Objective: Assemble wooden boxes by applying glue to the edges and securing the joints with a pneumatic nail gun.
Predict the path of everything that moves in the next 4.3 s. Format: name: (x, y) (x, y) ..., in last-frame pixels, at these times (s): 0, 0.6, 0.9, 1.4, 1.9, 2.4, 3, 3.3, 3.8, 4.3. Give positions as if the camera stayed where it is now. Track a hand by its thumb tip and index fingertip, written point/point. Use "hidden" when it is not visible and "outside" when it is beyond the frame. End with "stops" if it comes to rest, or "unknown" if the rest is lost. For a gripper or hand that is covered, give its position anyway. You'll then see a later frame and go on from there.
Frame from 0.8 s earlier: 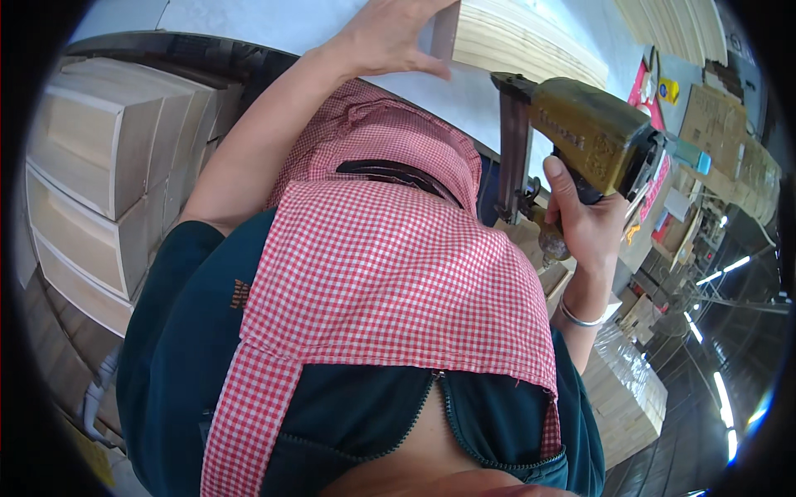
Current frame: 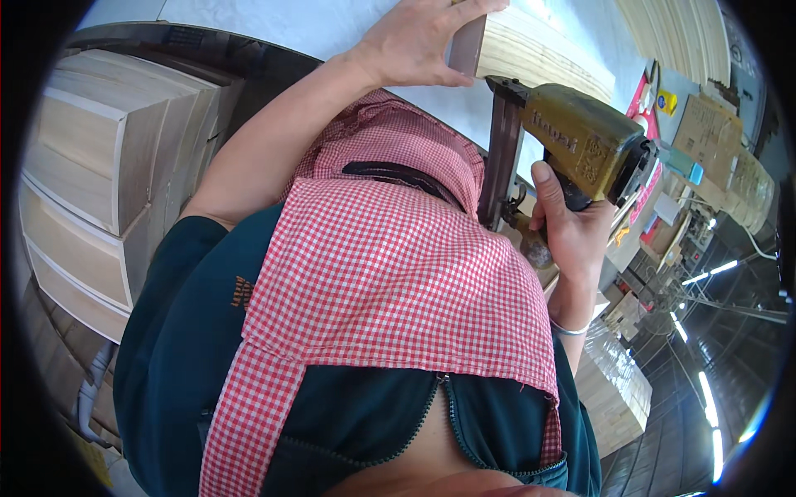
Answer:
pneumatic nail gun: (568, 149) (589, 115) (584, 113) (580, 108) (592, 121) (592, 120) (613, 188) (603, 179) (619, 225) (619, 225)
rectangular wooden box: (532, 52) (524, 41) (520, 39) (516, 36) (525, 41) (520, 41) (489, 5) (461, 0) outside (39, 171)
left hand: (477, 84)/(501, 2) (479, 89)/outside (477, 91)/outside (475, 93)/outside (484, 100)/outside (478, 72)/outside (395, 20)/(391, 34) (353, 66)/(340, 85) (389, 35)/outside unknown
right hand: (536, 168)/(550, 163) (563, 128)/(572, 135) (559, 131)/(569, 131) (551, 126)/(562, 136) (561, 134)/(568, 146) (568, 139)/(574, 146) (594, 200)/(607, 196) (597, 191)/(607, 191) (563, 81)/(566, 67) (512, 75)/(515, 54)

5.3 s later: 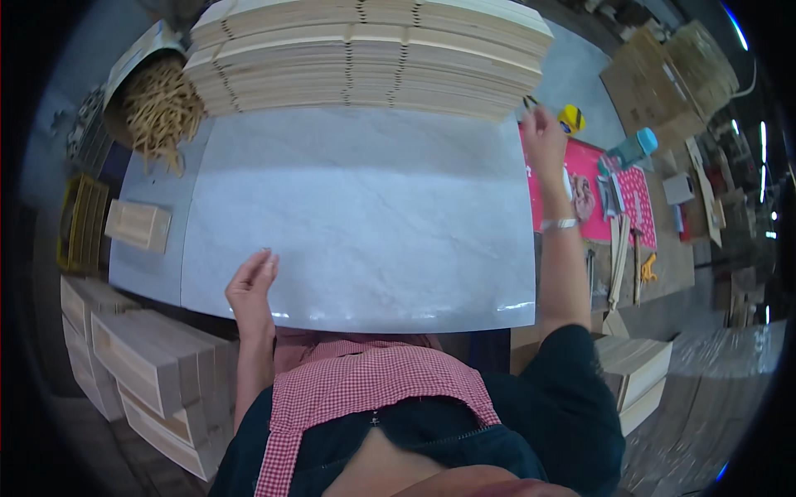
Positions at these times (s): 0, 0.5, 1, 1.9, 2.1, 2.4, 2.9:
pneumatic nail gun: hidden hidden hidden (565, 255) (568, 262) (584, 249) hidden
bundle of grooved wooden slats: (371, 42) (376, 40) (372, 49) (373, 157) (382, 158) (376, 162) (360, 160)
left hand: (267, 269)/(261, 252) (285, 260)/(281, 246) (274, 128)/(287, 129) (314, 157)/(319, 163) (322, 155)/(327, 163) (326, 184)/(321, 176) (269, 173)/(278, 144)
right hand: (523, 116)/(532, 113) (535, 62)/(542, 83) (553, 65)/(552, 84) (572, 245)/(592, 240) (559, 277)/(581, 270) (573, 255)/(594, 249) (485, 184)/(477, 152)

